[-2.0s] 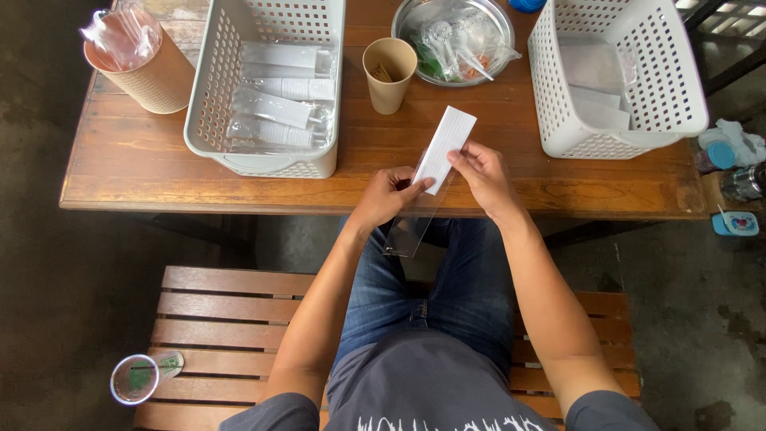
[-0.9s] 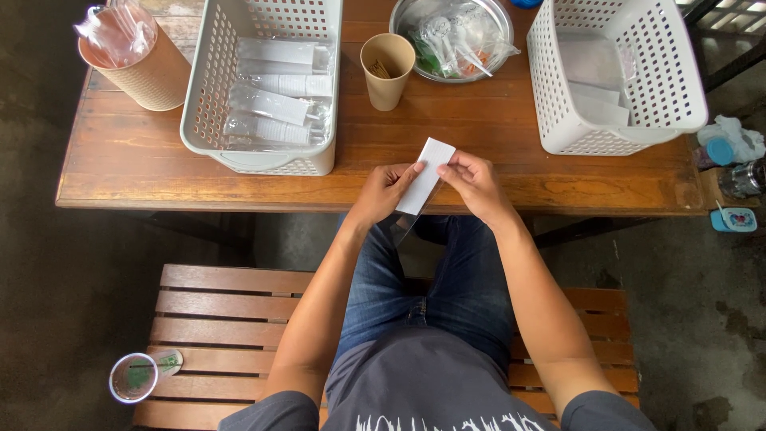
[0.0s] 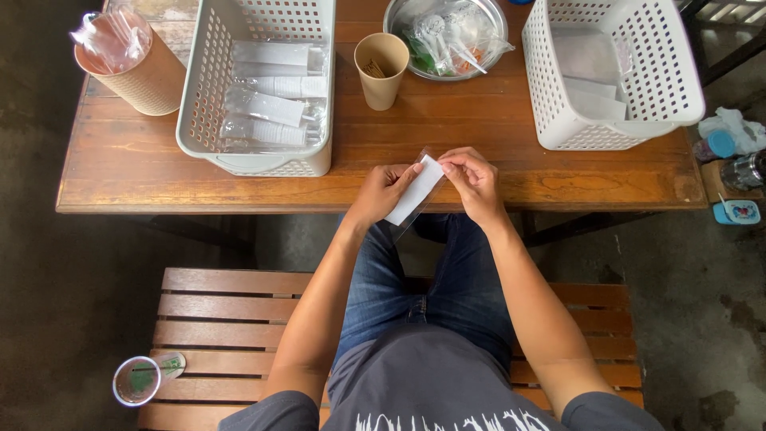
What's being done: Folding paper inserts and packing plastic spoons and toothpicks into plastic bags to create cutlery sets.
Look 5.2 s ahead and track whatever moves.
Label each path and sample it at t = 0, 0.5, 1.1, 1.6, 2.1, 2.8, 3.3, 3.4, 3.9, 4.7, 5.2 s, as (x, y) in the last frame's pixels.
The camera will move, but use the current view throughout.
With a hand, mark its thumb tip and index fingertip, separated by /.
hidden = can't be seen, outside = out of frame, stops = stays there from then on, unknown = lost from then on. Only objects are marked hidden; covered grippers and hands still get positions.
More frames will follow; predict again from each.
folded white paper napkin: (414, 190) (401, 207) (417, 190) (410, 179) (414, 171) (410, 155) (414, 152) (416, 152) (432, 161) (432, 164) (441, 205)
clear plastic sleeve: (418, 195) (409, 199) (429, 175) (422, 160) (424, 156) (421, 155) (428, 152) (429, 152) (451, 158) (451, 161) (463, 186)
white plastic spoon: (466, 55) (466, 55) (466, 55) (463, 51) (500, 60) (503, 154) (491, 161) (494, 162) (500, 172) (483, 171) (482, 175)
left hand: (419, 167)/(421, 185) (419, 166)/(423, 182) (425, 175)/(427, 177) (410, 166)/(410, 168) (410, 161)/(415, 156) (394, 155)/(404, 144) (392, 157)/(404, 147) (395, 158)/(407, 148) (408, 167)/(422, 151) (409, 172)/(422, 158) (431, 192)/(442, 182)
right hand: (441, 164)/(436, 162) (433, 179)/(427, 187) (468, 146)/(453, 145) (479, 70)/(483, 51) (551, 62)/(543, 56) (573, 173)/(555, 163) (550, 181)/(538, 172) (557, 186)/(546, 173) (563, 181)/(545, 172) (544, 180)/(528, 173) (534, 147)/(542, 137)

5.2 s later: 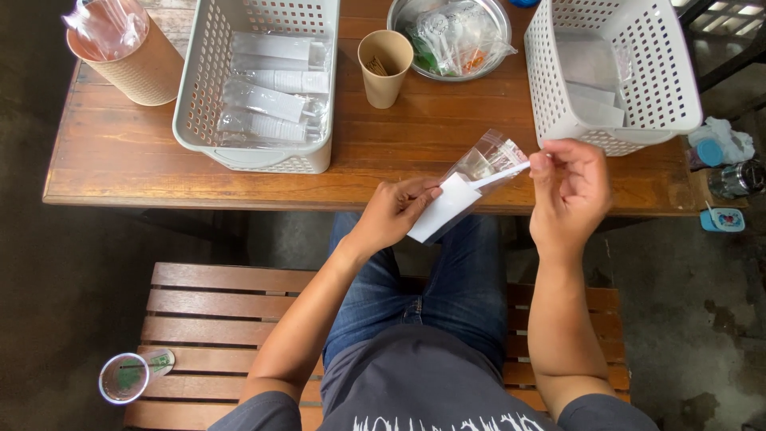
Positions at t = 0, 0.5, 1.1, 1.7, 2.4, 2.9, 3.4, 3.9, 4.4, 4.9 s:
folded white paper napkin: (444, 207) (437, 214) (450, 201) (439, 214) (284, 66) (286, 32) stops
clear plastic sleeve: (467, 188) (452, 192) (467, 184) (452, 203) (264, 47) (291, 34) stops
white plastic spoon: (491, 178) (464, 176) (470, 177) (455, 196) (260, 44) hidden hidden hidden hidden hidden
left hand: (435, 193)/(446, 184) (433, 188)/(442, 181) (446, 221)/(445, 218) (441, 220)/(436, 220) (265, 45)/outside (271, 28)/(278, 19) (310, 53)/(319, 30) (404, 148)/(410, 147) (398, 142)/(405, 146) (396, 140)/(404, 145)
right hand: (541, 152)/(549, 142) (496, 154)/(490, 156) (492, 160)/(492, 155) (515, 166)/(520, 132) (508, 154)/(484, 152) (504, 156)/(477, 159) (502, 158)/(476, 161) (488, 161)/(473, 163) (608, 56)/(602, 52) (576, 96)/(592, 55)

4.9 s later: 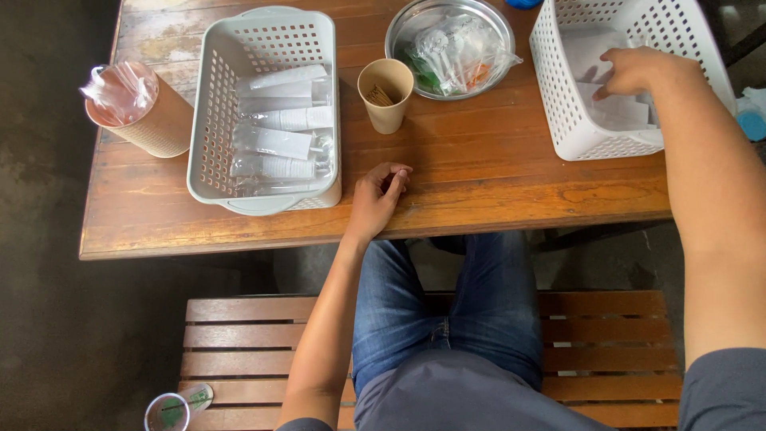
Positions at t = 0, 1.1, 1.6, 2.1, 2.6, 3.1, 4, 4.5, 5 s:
clear plastic sleeve: hidden (639, 51) (465, 145) (428, 161) (424, 170) (423, 169) (436, 198) (431, 196) (427, 193)
left hand: (402, 171)/(411, 175) (405, 172)/(413, 177) (440, 176)/(450, 166) (414, 160)/(415, 161) (440, 174)/(441, 174) (451, 178)/(449, 184) (410, 201)/(385, 167) (453, 200)/(449, 163) (443, 192)/(447, 174)
right hand: (590, 99)/(603, 54) (642, 35)/(652, 37) (505, 137)/(503, 130) (475, 189)/(478, 164) (477, 186)/(477, 181) (466, 192)/(468, 184) (473, 181)/(473, 180) (471, 185)/(472, 176) (461, 196)/(465, 174)

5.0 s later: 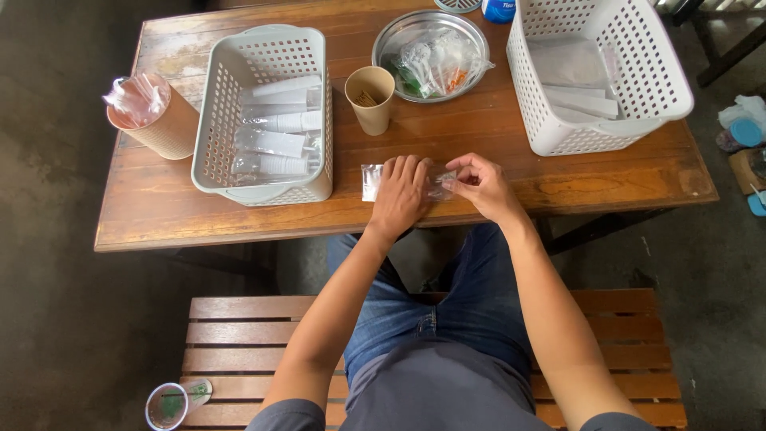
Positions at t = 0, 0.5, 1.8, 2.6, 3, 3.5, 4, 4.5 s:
clear plastic sleeve: (412, 182) (417, 187) (436, 178) (429, 191) (428, 187) (432, 185) (429, 186) (432, 178)
left hand: (427, 182)/(429, 164) (437, 194)/(430, 165) (433, 191)/(421, 168) (438, 196)/(428, 178) (438, 197)/(428, 174) (439, 196)/(426, 174) (439, 194)/(424, 172) (438, 187)/(420, 167)
right hand: (443, 184)/(446, 165) (447, 180)/(457, 173) (476, 158)/(475, 158) (460, 174)/(469, 163) (467, 168)/(470, 167) (480, 161)/(473, 165) (489, 160)/(478, 160) (547, 134)/(544, 135)

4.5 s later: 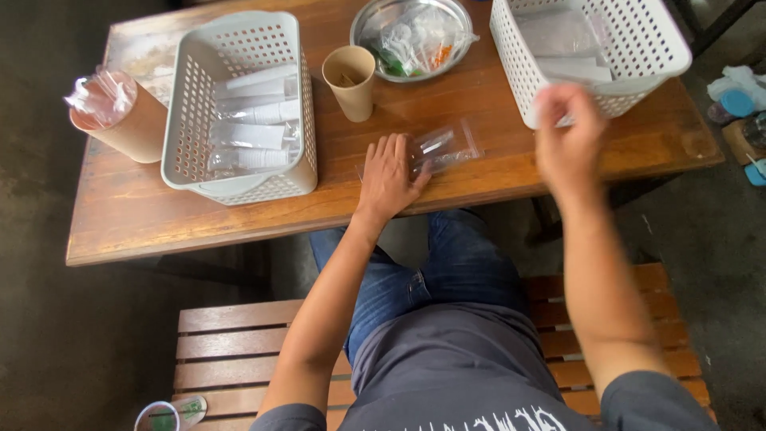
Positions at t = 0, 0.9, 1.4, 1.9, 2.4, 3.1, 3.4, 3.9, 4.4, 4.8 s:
clear plastic sleeve: (423, 152) (397, 143) (383, 141) stops
white paper napkin: (574, 71) (583, 67) (554, 43) (423, 146) (432, 147) (435, 152) (425, 181) stops
left hand: (431, 168)/(410, 148) (417, 155)/(396, 134) (425, 144)/(409, 122) (421, 150)/(420, 154) (424, 151)/(421, 149) (404, 155)/(410, 147) (395, 203)/(412, 194) (407, 193)/(393, 204) (404, 197)/(387, 205) (399, 198)/(388, 191)
right hand: (544, 94)/(541, 96) (599, 67)/(602, 66) (558, 45)/(559, 43) (430, 158)/(445, 122) (457, 139)/(453, 144) (462, 146)/(468, 145) (460, 190)/(449, 187) (457, 190)/(467, 197) stops

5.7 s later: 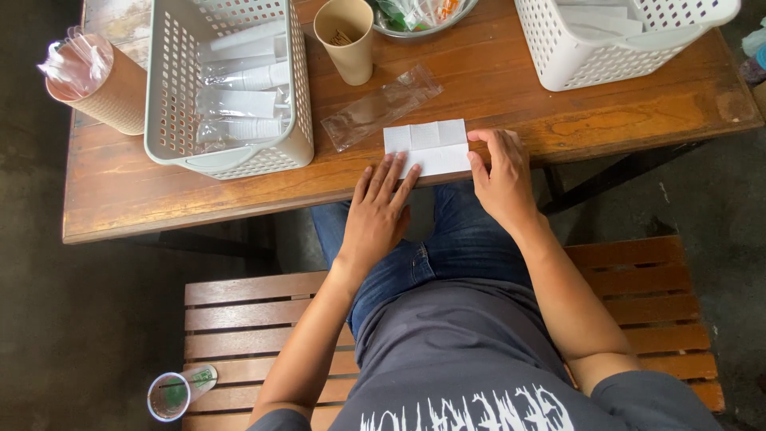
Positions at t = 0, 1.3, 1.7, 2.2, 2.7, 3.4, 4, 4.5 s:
white paper napkin: (426, 148) (429, 151) (428, 148) (427, 148) (427, 147) (432, 150) (432, 149) (438, 176)
left hand: (405, 207)/(420, 166) (403, 167)/(397, 166) (395, 156)/(386, 165) (391, 156)/(383, 165) (463, 179)/(457, 140) (424, 196)/(409, 146) (421, 192)/(407, 147) (415, 188)/(416, 163)
right hand: (471, 154)/(470, 137) (461, 165)/(463, 163) (457, 144)/(476, 152) (457, 141)/(475, 153) (462, 144)/(477, 154) (447, 151)/(451, 128) (447, 171)/(455, 133) (481, 199)/(472, 204)

